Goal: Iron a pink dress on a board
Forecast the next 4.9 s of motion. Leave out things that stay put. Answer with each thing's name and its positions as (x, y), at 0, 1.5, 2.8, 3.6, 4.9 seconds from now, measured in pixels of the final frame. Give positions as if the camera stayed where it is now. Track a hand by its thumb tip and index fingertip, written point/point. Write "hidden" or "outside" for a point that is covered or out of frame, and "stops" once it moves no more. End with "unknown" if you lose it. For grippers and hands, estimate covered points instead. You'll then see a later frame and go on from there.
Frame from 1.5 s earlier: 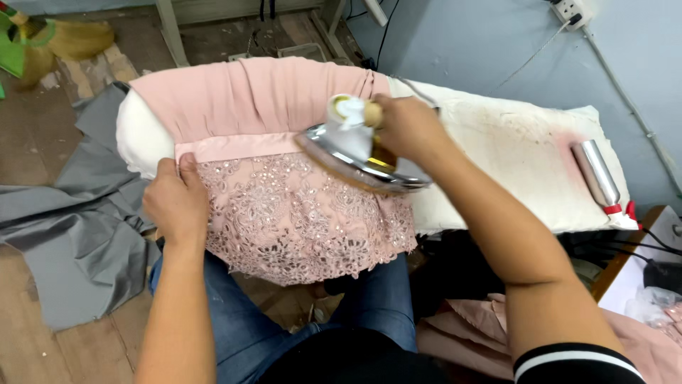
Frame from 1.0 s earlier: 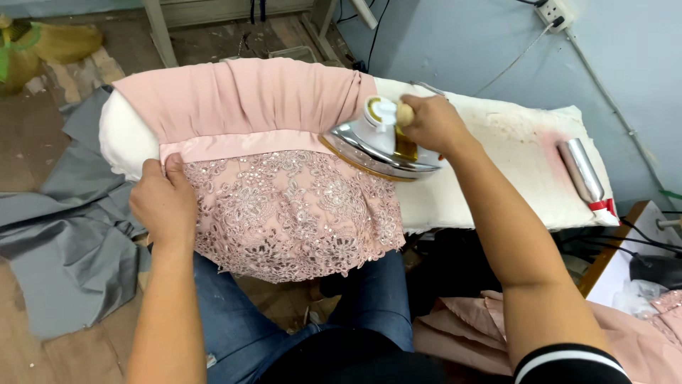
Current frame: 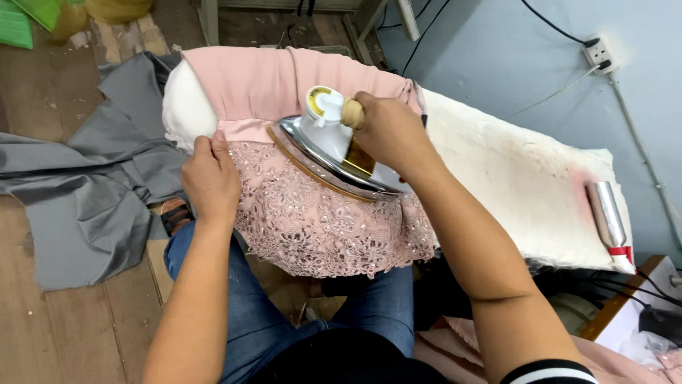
chrome and white iron: (339, 153) (289, 149) (298, 145) (292, 145) (291, 144)
left hand: (213, 131)/(218, 152) (212, 159)/(217, 165) stops
right hand: (362, 131)/(355, 107) (311, 124)/(297, 100) (321, 119)/(307, 96) (308, 125)/(292, 105) (310, 123)/(294, 104)

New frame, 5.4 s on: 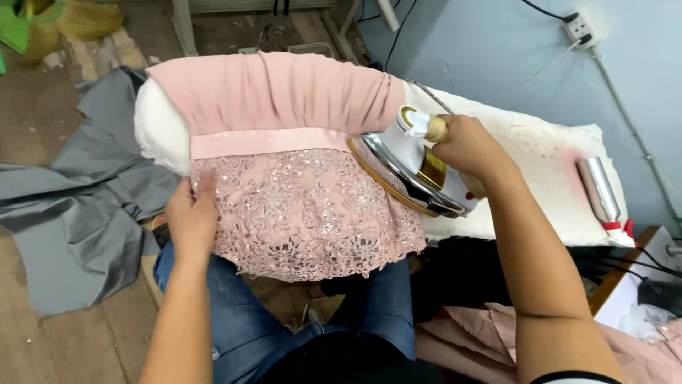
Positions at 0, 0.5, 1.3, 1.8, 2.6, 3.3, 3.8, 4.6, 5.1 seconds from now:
chrome and white iron: (413, 169) (391, 159) (434, 168) (425, 166) (444, 167) (444, 168) (440, 161) (409, 165) (328, 150)
pink dress with sequined lace bodice: (293, 169) (288, 166) (294, 164) (288, 164) (289, 158) (285, 158) (284, 157) (284, 166) (289, 174)
left hand: (205, 169)/(207, 183) (199, 171)/(199, 183) (192, 163)/(193, 171) (187, 163)/(185, 175) (185, 164)/(182, 172) (179, 162)/(180, 177) stops
right hand: (441, 155)/(432, 137) (414, 145)/(405, 125) (468, 152)/(447, 133) (458, 153)/(439, 143) (472, 155)/(457, 148) (473, 155)/(461, 146) (470, 148)/(463, 139) (440, 145)/(423, 141) (351, 128)/(332, 110)

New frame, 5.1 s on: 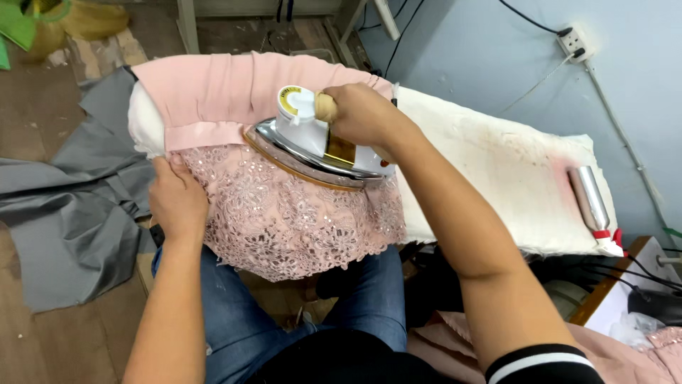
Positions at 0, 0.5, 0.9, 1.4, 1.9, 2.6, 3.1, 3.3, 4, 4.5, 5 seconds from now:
chrome and white iron: (317, 146) (376, 157) (385, 163) (215, 151) (259, 146) (406, 171) (427, 179) (428, 179) (399, 163) (405, 156) (436, 171)
pink dress with sequined lace bodice: (279, 171) (277, 164) (277, 164) (281, 186) (274, 176) (278, 165) (280, 166) (278, 162) (273, 157) stops
left hand: (171, 158)/(173, 171) (177, 159)/(181, 174) (177, 158)/(183, 173) (185, 201)/(193, 204) (182, 201)/(191, 206) (183, 205)/(183, 213) (184, 207)/(183, 215) (186, 204)/(187, 211) (175, 155)/(171, 167) (178, 156)/(169, 155) (174, 157)/(170, 163)
right hand: (339, 125)/(321, 107) (404, 142)/(395, 125) (408, 151)/(401, 130) (240, 127)/(222, 108) (292, 118)/(274, 102) (426, 153)/(418, 132) (449, 167)/(447, 148) (452, 169)/(449, 150) (428, 152)/(408, 133) (430, 141)/(422, 139) (469, 159)/(456, 155)

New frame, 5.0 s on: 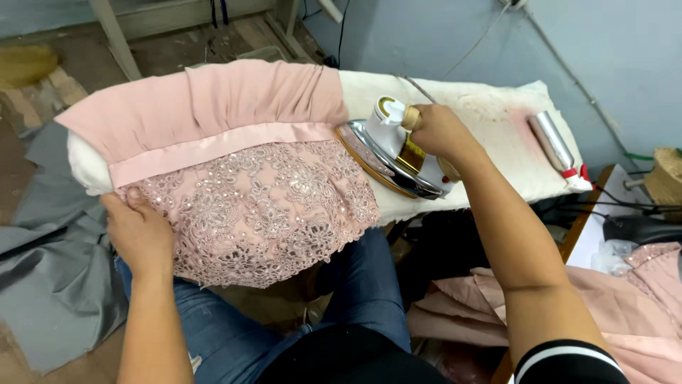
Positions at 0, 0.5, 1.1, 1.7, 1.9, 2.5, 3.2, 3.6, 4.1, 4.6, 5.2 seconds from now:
chrome and white iron: (394, 153) (355, 148) (457, 137) (471, 139) (471, 139) (471, 139) (445, 134) (320, 130) (315, 137) (322, 144) (366, 106)
pink dress with sequined lace bodice: (234, 171) (233, 173) (237, 166) (293, 150) (326, 155) (278, 184) (278, 173) stops
left hand: (128, 196)/(125, 203) (127, 197)/(125, 207) (126, 195)/(129, 206) (199, 124)/(179, 90) (226, 138)/(204, 102) (172, 211)/(145, 175) (204, 178)/(181, 152) (201, 178)/(175, 151) (197, 182)/(175, 155) (197, 185)/(174, 156) (192, 183)/(169, 149)
right hand: (425, 133)/(412, 131) (380, 127)/(364, 122) (461, 114)/(486, 86) (389, 122)/(396, 117) (421, 147)/(430, 140) (398, 230)/(385, 209) (469, 132)/(478, 120) (347, 120)/(351, 97) (343, 123)/(346, 107) (352, 129)/(351, 111) (398, 97)/(395, 87)

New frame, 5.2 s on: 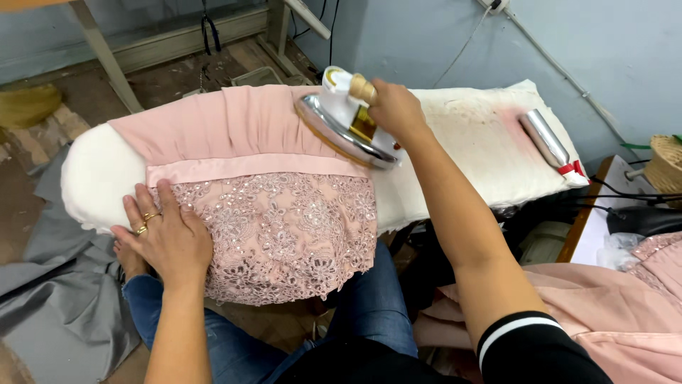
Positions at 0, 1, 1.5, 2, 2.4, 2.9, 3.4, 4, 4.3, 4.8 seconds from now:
chrome and white iron: (350, 122) (341, 124) (348, 165) (226, 166) (214, 171) (200, 172) (196, 167) (172, 153) (191, 175) (208, 179)
pink dress with sequined lace bodice: (264, 192) (265, 191) (262, 195) (263, 206) (258, 208) (258, 207) (261, 205) (260, 205) (261, 208) (257, 210)
left hand: (184, 212)/(160, 181) (185, 213)/(159, 184) (190, 214)/(153, 187) (184, 220)/(134, 202) (179, 235)/(145, 242) (178, 236)/(171, 246) (177, 238)/(172, 245) (176, 239)/(169, 251) stops
right hand: (381, 110)/(377, 100) (376, 110)/(370, 102) (381, 150)/(382, 133) (255, 137)/(232, 111) (243, 140)/(219, 115) (229, 144)/(206, 119) (225, 137)/(206, 115) (203, 128)/(197, 110) (215, 147)/(199, 124) (238, 148)/(218, 124)

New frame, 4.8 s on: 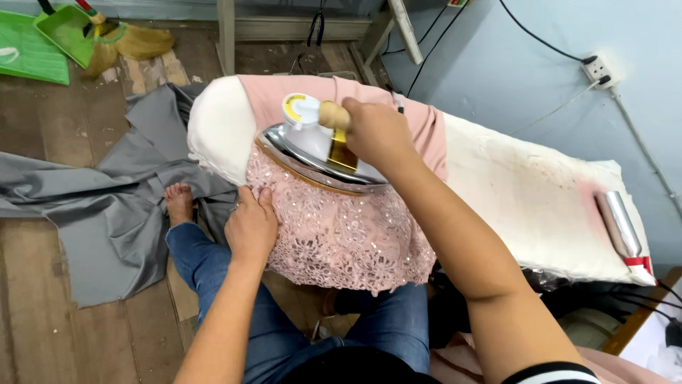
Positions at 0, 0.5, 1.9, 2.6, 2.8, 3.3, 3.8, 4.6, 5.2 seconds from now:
chrome and white iron: (323, 149) (343, 150) (301, 118) (294, 119) (294, 133) (257, 117) (388, 145) (445, 184) (444, 179)
left hand: (266, 191)/(253, 199) (267, 192)/(255, 200) (265, 193)/(254, 201) (266, 192)/(256, 203) (268, 193)/(256, 204) (265, 191)/(253, 200) (266, 172)/(242, 168) (259, 161)/(251, 169) (262, 147)/(249, 154)
right hand: (352, 132)/(342, 106) (373, 135)/(366, 112) (325, 97)/(323, 80) (323, 95)/(316, 78) (324, 113)/(312, 87) (287, 88)/(282, 81) (420, 125)/(415, 104) (477, 177)/(480, 157) (479, 171)/(482, 164)

